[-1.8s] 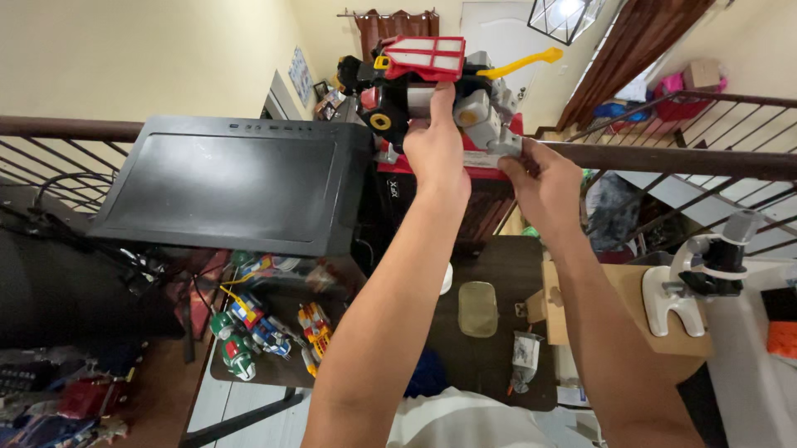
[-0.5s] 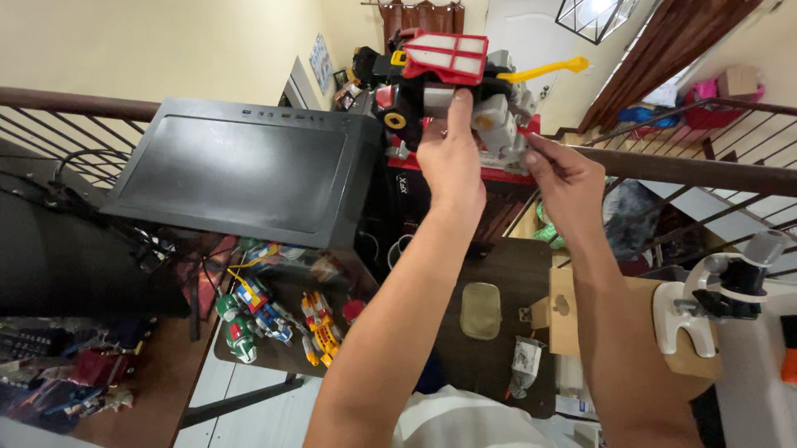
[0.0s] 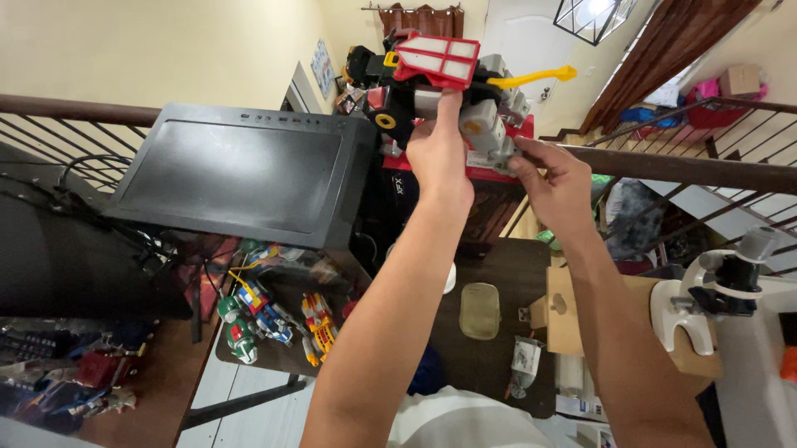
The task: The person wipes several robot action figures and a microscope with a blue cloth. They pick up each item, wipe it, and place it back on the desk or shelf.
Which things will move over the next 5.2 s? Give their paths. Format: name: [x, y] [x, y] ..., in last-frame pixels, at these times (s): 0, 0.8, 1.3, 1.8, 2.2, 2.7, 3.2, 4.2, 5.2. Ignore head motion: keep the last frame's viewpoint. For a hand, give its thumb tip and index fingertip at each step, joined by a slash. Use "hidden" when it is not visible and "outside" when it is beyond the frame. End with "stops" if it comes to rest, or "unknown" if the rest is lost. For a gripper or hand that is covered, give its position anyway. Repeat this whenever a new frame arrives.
black robot lion with red wings: [433, 92] [446, 76] [437, 79] [436, 80] [435, 82] [444, 73] [477, 68] [472, 69] [368, 113]
left hand: [452, 89]/[460, 116] [461, 67]/[477, 94] [455, 72]/[464, 102] [452, 78]/[463, 85] [451, 80]/[464, 87] [463, 75]/[472, 81] [502, 72]/[512, 89] [497, 79]/[507, 95] [254, 332]/[229, 331]
right hand: [513, 162]/[518, 142] [515, 151]/[519, 134] [546, 113]/[553, 95] [516, 117]/[528, 94] [513, 123]/[523, 93] [522, 103]/[541, 39] [534, 92]/[552, 35] [529, 103]/[548, 38] [335, 326]/[304, 308]

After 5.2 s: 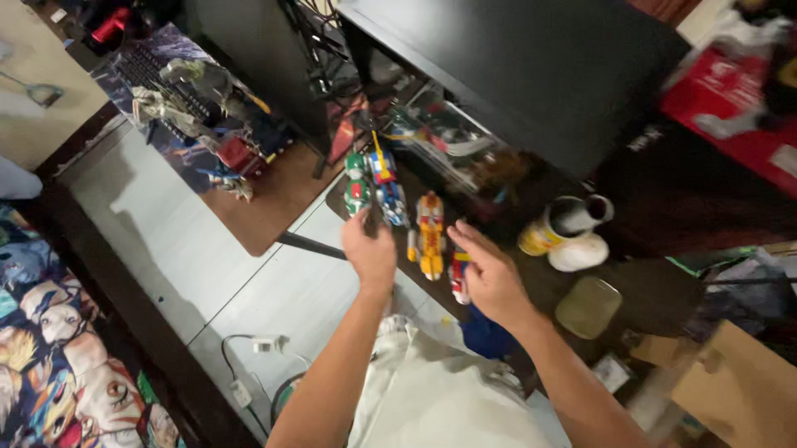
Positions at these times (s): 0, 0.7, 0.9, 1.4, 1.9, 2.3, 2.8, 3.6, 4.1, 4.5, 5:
green robot lion: [357, 189] [359, 196] [329, 176] outside outside outside stops
blue robot lion: [387, 187] [387, 187] [387, 187] [387, 187] [387, 187] [387, 187] [404, 200] [353, 190] outside outside outside
left hand: [385, 224]/[365, 211] [355, 220]/[342, 197] [310, 218]/[284, 170] [394, 3]/outside outside [359, 44]/[329, 5] [416, 210]/[407, 218] [344, 258]/[337, 191] [485, 66]/[469, 26] [466, 43]/[482, 2] [449, 93]/[450, 60]
right hand: [472, 263]/[454, 232] [367, 223]/[375, 202] [346, 224]/[364, 187] [419, 45]/outside [440, 46]/outside [455, 78]/[473, 22] [403, 236]/[417, 204] [347, 284]/[399, 219] [470, 70]/[553, 36] [493, 9]/outside [498, 85]/[549, 23]

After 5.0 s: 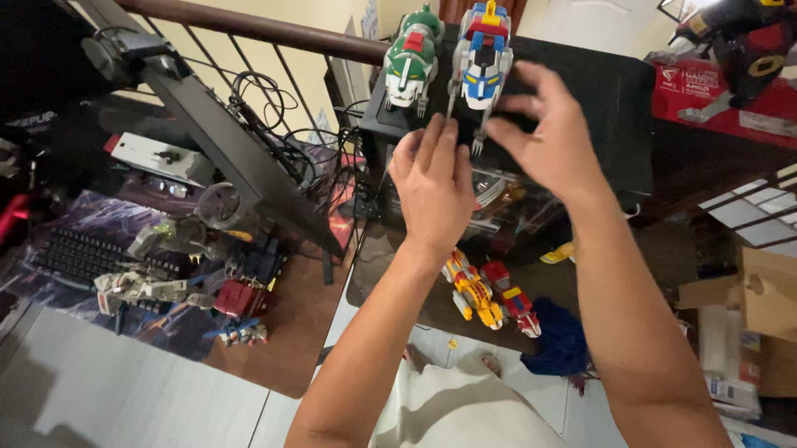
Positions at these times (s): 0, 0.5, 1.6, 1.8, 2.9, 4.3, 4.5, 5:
blue robot lion: [483, 52] [482, 43] [502, 37] stops
yellow robot lion: [472, 290] [472, 290] [464, 279] [459, 278] [594, 37] [586, 45] stops
red robot lion: [512, 296] [512, 296] [512, 296] [512, 296] [512, 296] [534, 292] [614, 283] [622, 61]
left hand: [460, 149]/[453, 122] [468, 134]/[457, 104] [451, 298]/[441, 289] [435, 299]/[431, 290] [558, 87]/[520, 60] [539, 304]/[528, 290] [623, 305]/[605, 265] [665, 99]/[618, 70]
right hand: [489, 127]/[513, 66] [485, 111]/[515, 44] [477, 326]/[488, 286] [470, 334]/[486, 283] [587, 84]/[656, 33] [545, 333]/[558, 317] [616, 353]/[651, 319] [648, 122]/[658, 107]

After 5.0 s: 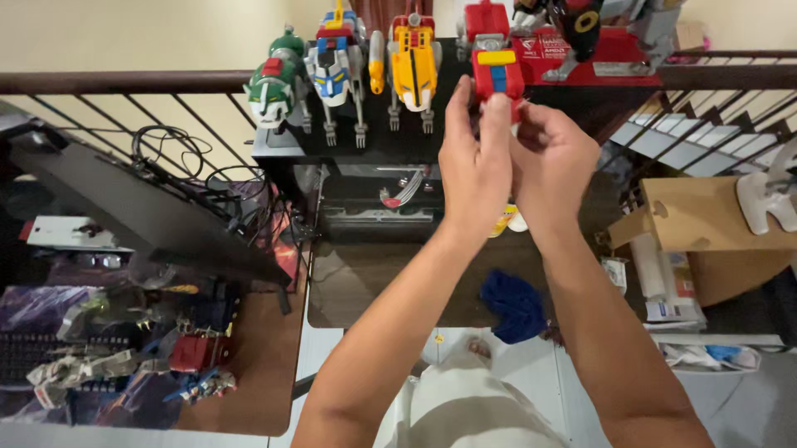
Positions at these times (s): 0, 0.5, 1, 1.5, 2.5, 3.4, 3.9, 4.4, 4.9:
red robot lion: [496, 60] [482, 62] [452, 84] [452, 84] hidden hidden hidden hidden hidden
blue cloth: [514, 306] [514, 306] [500, 295] [512, 305] [293, 358] [88, 365] [55, 346] [37, 356] [43, 419]
gray robot dinosaur figure: [106, 316] [106, 316] [106, 316] [106, 316] [106, 316] [106, 316] [80, 318] outside [38, 418]
left hand: [501, 100]/[469, 76] [471, 100]/[465, 74] [485, 295]/[484, 282] [506, 308]/[513, 292] [247, 403]/[208, 411] [47, 392]/[23, 386] [74, 318]/[52, 314] outside [28, 429]/[6, 394]
right hand: [501, 120]/[511, 104] [481, 105]/[490, 88] [502, 324]/[518, 288] [525, 314]/[528, 298] [304, 347]/[313, 327] [132, 350]/[138, 320] [90, 344]/[92, 311] [87, 332]/[95, 299] [96, 422]/[90, 348]

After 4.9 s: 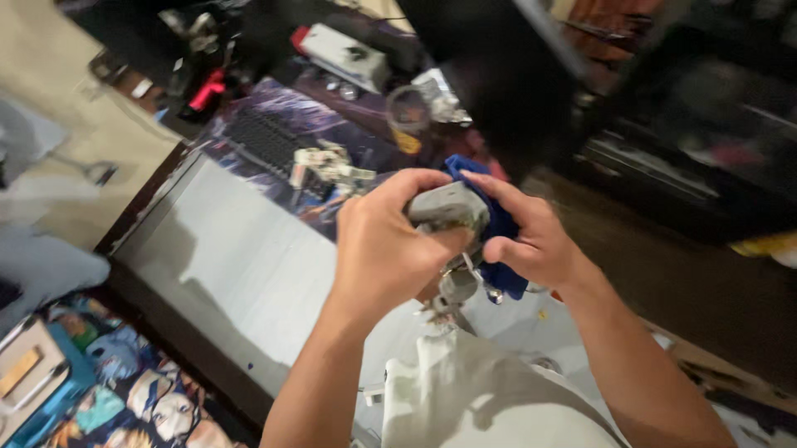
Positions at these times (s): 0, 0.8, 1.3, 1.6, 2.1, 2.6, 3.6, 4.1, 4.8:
blue cloth: [496, 230] outside [727, 325] [690, 293] [669, 279] stops
gray robot dinosaur figure: [448, 224] outside [662, 254] [629, 231] [605, 238] [591, 247] [628, 226] [627, 210] [627, 210]
left hand: [460, 231]/[446, 189] outside [670, 249]/[641, 234] [642, 238]/[615, 222] [580, 267]/[559, 232] [582, 284]/[549, 258] [587, 262]/[587, 230] [590, 191]/[588, 183] [598, 156]/[568, 122]
right hand: [482, 253]/[471, 180] outside [779, 301]/outside [711, 262]/[753, 237] [607, 275]/[637, 243] [604, 285]/[615, 257] [643, 242]/[664, 215] [611, 254]/[603, 240] [620, 200]/[622, 159]

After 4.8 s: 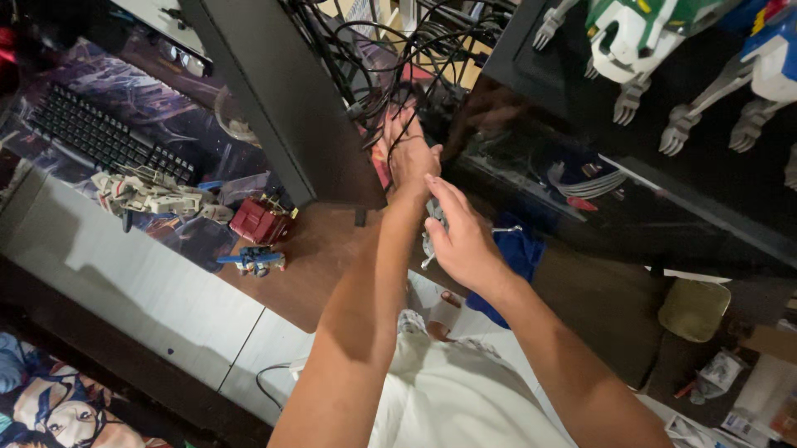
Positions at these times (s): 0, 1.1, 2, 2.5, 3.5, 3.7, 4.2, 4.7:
gray robot dinosaur figure: [438, 224] [438, 224] [438, 224] [457, 235] [444, 236] stops
black wired game controller: [438, 115] [418, 147] [411, 163] [390, 202] [308, 365] [308, 387] [284, 411] [322, 373]
left hand: [439, 149]/[404, 110] [421, 181]/[410, 155] [423, 195]/[396, 159] [373, 233]/[369, 209] [308, 381]/[307, 367] [298, 405]/[301, 392] [292, 428]/[286, 405] [340, 385]/[311, 352]
right hand: [432, 223]/[431, 179] [449, 203]/[448, 176] [464, 248]/[460, 227] [431, 290]/[424, 264] [369, 284]/[372, 271] [348, 273]/[349, 269] [376, 257]/[369, 262] [364, 235]/[362, 231]

